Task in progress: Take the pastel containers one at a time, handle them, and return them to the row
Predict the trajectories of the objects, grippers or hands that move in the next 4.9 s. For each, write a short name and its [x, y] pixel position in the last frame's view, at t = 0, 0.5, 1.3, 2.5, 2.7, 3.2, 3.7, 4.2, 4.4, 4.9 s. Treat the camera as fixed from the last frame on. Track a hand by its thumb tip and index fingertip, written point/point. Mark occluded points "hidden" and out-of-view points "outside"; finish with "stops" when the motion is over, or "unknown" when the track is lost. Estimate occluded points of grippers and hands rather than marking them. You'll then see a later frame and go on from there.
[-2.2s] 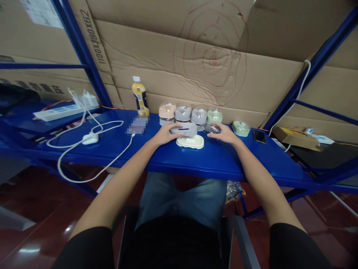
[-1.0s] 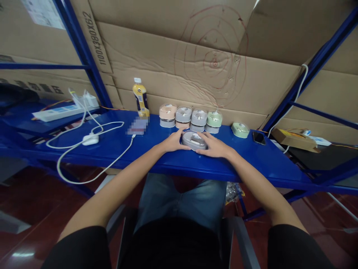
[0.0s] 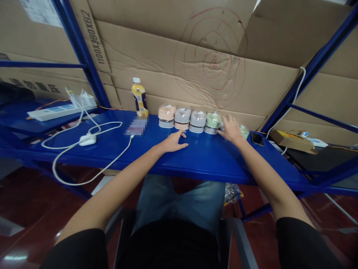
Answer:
green soap box with clear lid: [213, 120] [213, 120] [191, 140] [189, 138] [192, 140] [194, 143] [209, 120] [240, 123] [240, 123] [242, 125]
left hand: [188, 145]/[188, 134] [189, 144]/[187, 134] [190, 151]/[190, 128] [188, 144]/[185, 127] [191, 151]/[189, 128] [192, 155]/[193, 129] [188, 141]/[184, 122] [188, 141]/[186, 127] stops
right hand: [218, 130]/[221, 118] [217, 127]/[215, 115] [190, 148]/[189, 130] [205, 135]/[209, 125] [196, 143]/[197, 128] [190, 149]/[189, 134] [209, 131]/[214, 114] [236, 125]/[248, 122] [236, 123]/[250, 119] [203, 136]/[207, 127]

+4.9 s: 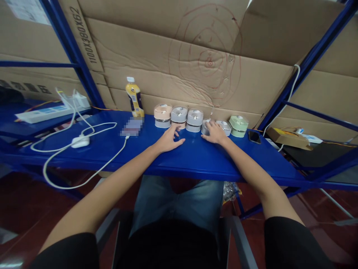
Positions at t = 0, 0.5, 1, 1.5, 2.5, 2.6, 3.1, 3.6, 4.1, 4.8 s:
gray soap box with clear lid: [207, 127] [196, 140] [188, 140] [182, 131] [189, 139] [189, 139] [192, 141] [208, 130] [209, 125] [209, 125]
gray soap box with clear lid: [195, 117] [195, 117] [195, 117] [195, 117] [195, 117] [195, 117] [195, 117] [195, 117] [193, 118] [185, 131]
left hand: [184, 140]/[182, 128] [188, 152]/[186, 128] [187, 151]/[188, 132] [180, 135]/[177, 134] [189, 151]/[188, 128] [189, 151]/[187, 128] [187, 149]/[185, 129] [185, 144]/[185, 133] [186, 144]/[185, 134] [179, 125]/[186, 126]
right hand: [200, 135]/[204, 126] [191, 142]/[194, 128] [196, 141]/[197, 129] [207, 141]/[209, 130] [188, 150]/[186, 131] [188, 150]/[186, 131] [194, 154]/[193, 133] [209, 135]/[215, 129] [191, 129]/[192, 113] [193, 133]/[190, 120]

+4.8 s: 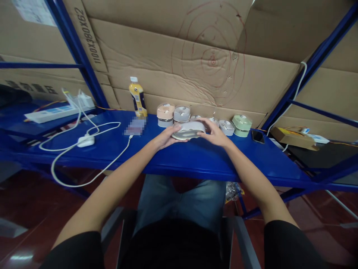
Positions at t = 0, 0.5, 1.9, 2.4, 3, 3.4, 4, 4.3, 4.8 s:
gray soap box with clear lid: [189, 131] [193, 140] [194, 138] [194, 140] [224, 113] [226, 119] [230, 120] stops
gray soap box with clear lid: [195, 119] [195, 119] [195, 119] [195, 119] [195, 119] [195, 119] [198, 129] [193, 139] [192, 141]
left hand: [182, 124]/[189, 125] [191, 153]/[191, 128] [192, 151]/[191, 127] [191, 153]/[192, 131] [188, 140]/[185, 125] [192, 140]/[193, 129] [199, 143]/[201, 132] [192, 150]/[190, 128] [187, 149]/[191, 137]
right hand: [196, 133]/[193, 119] [192, 150]/[190, 131] [195, 147]/[191, 130] [193, 149]/[189, 132] [217, 121]/[227, 109] [219, 120]/[231, 116] [214, 120]/[215, 117] [190, 148]/[188, 127] [201, 132]/[202, 125]

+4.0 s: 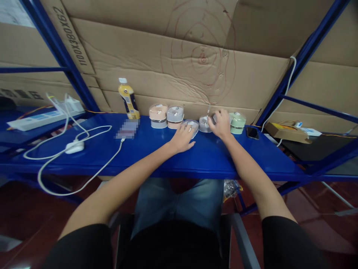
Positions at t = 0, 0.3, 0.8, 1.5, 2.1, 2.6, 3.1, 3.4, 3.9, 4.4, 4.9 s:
gray soap box with clear lid: [191, 129] [185, 139] [185, 141] [175, 133] [184, 140] [186, 140] [187, 133] [192, 124] stops
gray soap box with clear lid: [175, 114] [175, 114] [175, 114] [175, 114] [175, 114] [175, 114] [175, 114] [175, 114] [175, 113] [191, 126] [188, 141]
left hand: [194, 142]/[196, 131] [187, 150]/[184, 127] [182, 150]/[185, 137] [171, 139]/[171, 134] [185, 150]/[183, 129] [184, 148]/[183, 133] [188, 139]/[184, 134] [190, 128]/[191, 123] [183, 123]/[184, 111] [181, 133]/[192, 124] [189, 156]/[189, 130]
right hand: [207, 118]/[209, 115] [184, 148]/[181, 127] [194, 131]/[195, 124] [198, 135]/[200, 124] [183, 151]/[178, 132] [189, 148]/[184, 133] [201, 125]/[202, 121] [202, 125]/[203, 123] [203, 125]/[204, 124] [198, 132]/[200, 115] [188, 154]/[184, 133]

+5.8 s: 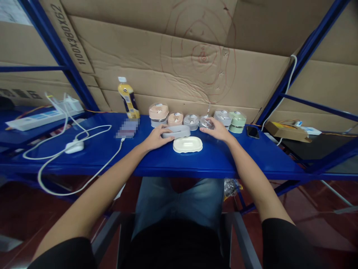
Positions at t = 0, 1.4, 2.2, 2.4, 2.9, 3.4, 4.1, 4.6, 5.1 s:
gray soap box with clear lid: [177, 132] [191, 120] [208, 116] stops
peach soap box with clear lid: [176, 120] [176, 120] [176, 120] [176, 120] [177, 133] [187, 140] [179, 133] [188, 139] [189, 140]
left hand: [175, 138]/[174, 135] [192, 131]/[185, 113] [198, 110]/[197, 109] [184, 120]/[183, 114] [182, 143]/[178, 134] [187, 152]/[185, 129] [177, 138]/[177, 135] [189, 150]/[184, 128] [189, 154]/[186, 127]
right hand: [200, 130]/[203, 121] [220, 108]/[212, 111] [232, 106]/[222, 113] [230, 107]/[221, 114] [207, 116]/[208, 122] [185, 147]/[185, 130] [201, 127]/[206, 123] [186, 149]/[183, 131] [185, 151]/[181, 134]

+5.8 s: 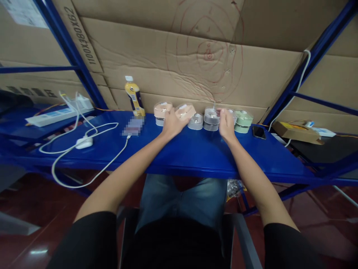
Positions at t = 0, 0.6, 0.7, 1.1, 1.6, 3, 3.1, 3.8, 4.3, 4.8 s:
peach soap box with clear lid: [185, 114] [197, 113] stops
peach soap box with clear lid: [162, 110] [162, 110] [162, 110] [165, 110] [193, 132] [189, 132] [192, 136] [193, 140] [177, 133] [180, 119]
left hand: [190, 121]/[179, 109] [196, 107]/[186, 102] [188, 106]/[176, 96] [172, 114]/[161, 106] [189, 142]/[193, 124] [185, 138]/[185, 126] [189, 143]/[188, 127] [193, 152]/[193, 129] [182, 139]/[172, 130] [173, 120]/[172, 115]
right hand: [221, 110]/[212, 110] [223, 110]/[214, 114] [223, 111]/[213, 115] [220, 111]/[212, 118] [194, 140]/[196, 118] [204, 135]/[204, 122] [201, 139]/[199, 122] [191, 152]/[185, 133] [198, 130]/[198, 124] [197, 132]/[197, 128]

